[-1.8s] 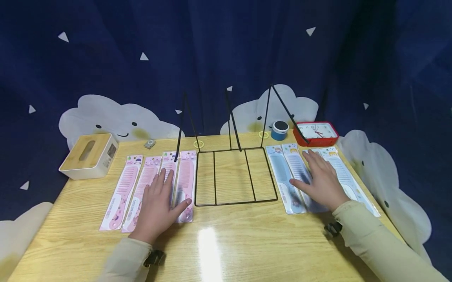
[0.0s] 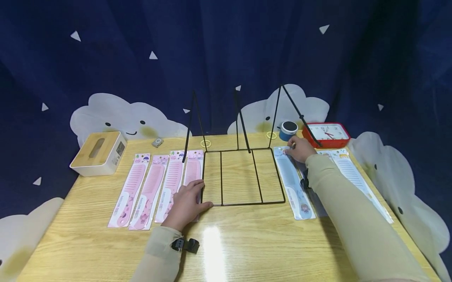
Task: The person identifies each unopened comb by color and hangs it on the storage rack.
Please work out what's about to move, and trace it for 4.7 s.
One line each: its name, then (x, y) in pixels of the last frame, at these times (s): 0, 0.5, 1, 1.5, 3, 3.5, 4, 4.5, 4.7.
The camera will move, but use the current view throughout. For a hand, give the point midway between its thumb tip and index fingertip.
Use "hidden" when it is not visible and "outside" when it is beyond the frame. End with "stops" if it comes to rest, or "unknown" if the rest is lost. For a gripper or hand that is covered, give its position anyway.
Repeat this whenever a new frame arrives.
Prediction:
packaged light blue fine-tooth comb: (293, 182) (294, 182) (288, 185) (262, 194) (237, 144) (236, 131) (233, 125) stops
right hand: (290, 149) (294, 145) (296, 138) (272, 153) (246, 104) (244, 93) (259, 107) (291, 130) (297, 137)

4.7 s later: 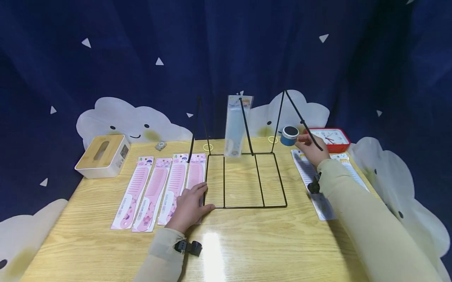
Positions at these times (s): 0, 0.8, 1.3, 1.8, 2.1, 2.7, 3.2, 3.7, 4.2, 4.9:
packaged blue wide-tooth comb: (311, 183) (311, 188) (306, 190) (290, 190) (282, 190) (262, 197) (253, 195) (251, 196) (250, 190) (247, 165)
right hand: (298, 141) (303, 155) (302, 152) (296, 145) (287, 144) (267, 157) (258, 156) (258, 152) (255, 148) (254, 135)

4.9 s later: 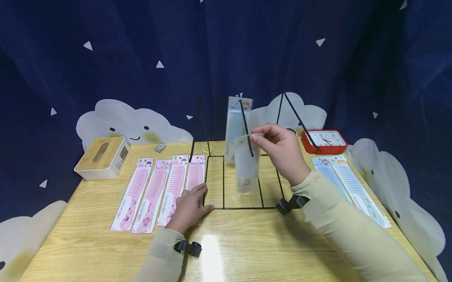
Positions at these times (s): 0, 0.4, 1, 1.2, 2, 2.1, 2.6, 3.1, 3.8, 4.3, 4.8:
packaged blue wide-tooth comb: (246, 165) (239, 159) (237, 142) stops
packaged light blue fine-tooth comb: (335, 183) (335, 183) (335, 183) (335, 183) (335, 183) (335, 183) (335, 183) (333, 193) (315, 188) (290, 201) (267, 205)
right hand: (253, 135) (248, 122) (247, 110) (251, 114) (302, 140) (308, 143) (324, 161) (328, 160) (303, 147) (275, 156) (262, 161)

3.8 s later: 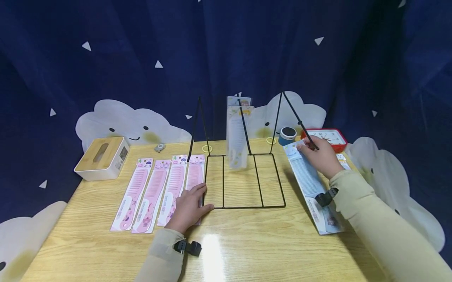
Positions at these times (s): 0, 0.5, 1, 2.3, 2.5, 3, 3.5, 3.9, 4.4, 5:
packaged light blue fine-tooth comb: (311, 186) (285, 199) (263, 203) (243, 158) (241, 152) (239, 148) stops
packaged blue wide-tooth comb: (343, 161) (343, 161) (343, 161) (343, 161) (343, 161) (343, 161) (343, 161) (343, 161) (343, 161) (324, 165)
right hand: (302, 146) (273, 155) (260, 160) (251, 123) (250, 121) (257, 127) (290, 137) (312, 147) (319, 158) (327, 161)

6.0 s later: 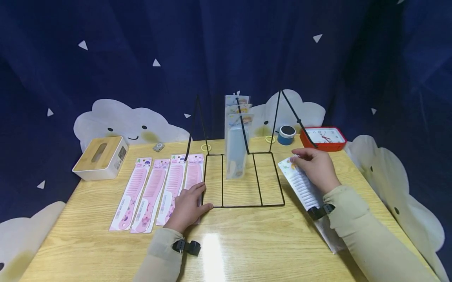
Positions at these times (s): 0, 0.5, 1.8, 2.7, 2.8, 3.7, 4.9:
packaged blue wide-tooth comb: (311, 203) (280, 200) (242, 174) (239, 156) stops
left hand: (211, 195) (211, 195) (211, 195) (211, 195) (211, 195) (212, 196) (206, 183)
right hand: (294, 155) (277, 153) (252, 139) (252, 130) (255, 133) (276, 182) (276, 190)

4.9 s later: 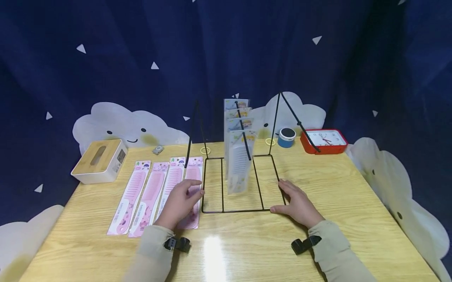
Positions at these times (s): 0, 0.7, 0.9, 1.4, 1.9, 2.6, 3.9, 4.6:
packaged pink fine-tooth comb: (193, 175) (193, 175) (192, 191) (191, 198) (194, 194) (198, 205) (200, 166) (200, 142)
left hand: (205, 186) (195, 158) (197, 158) (195, 163) (189, 150) (186, 167) (192, 130) (195, 106)

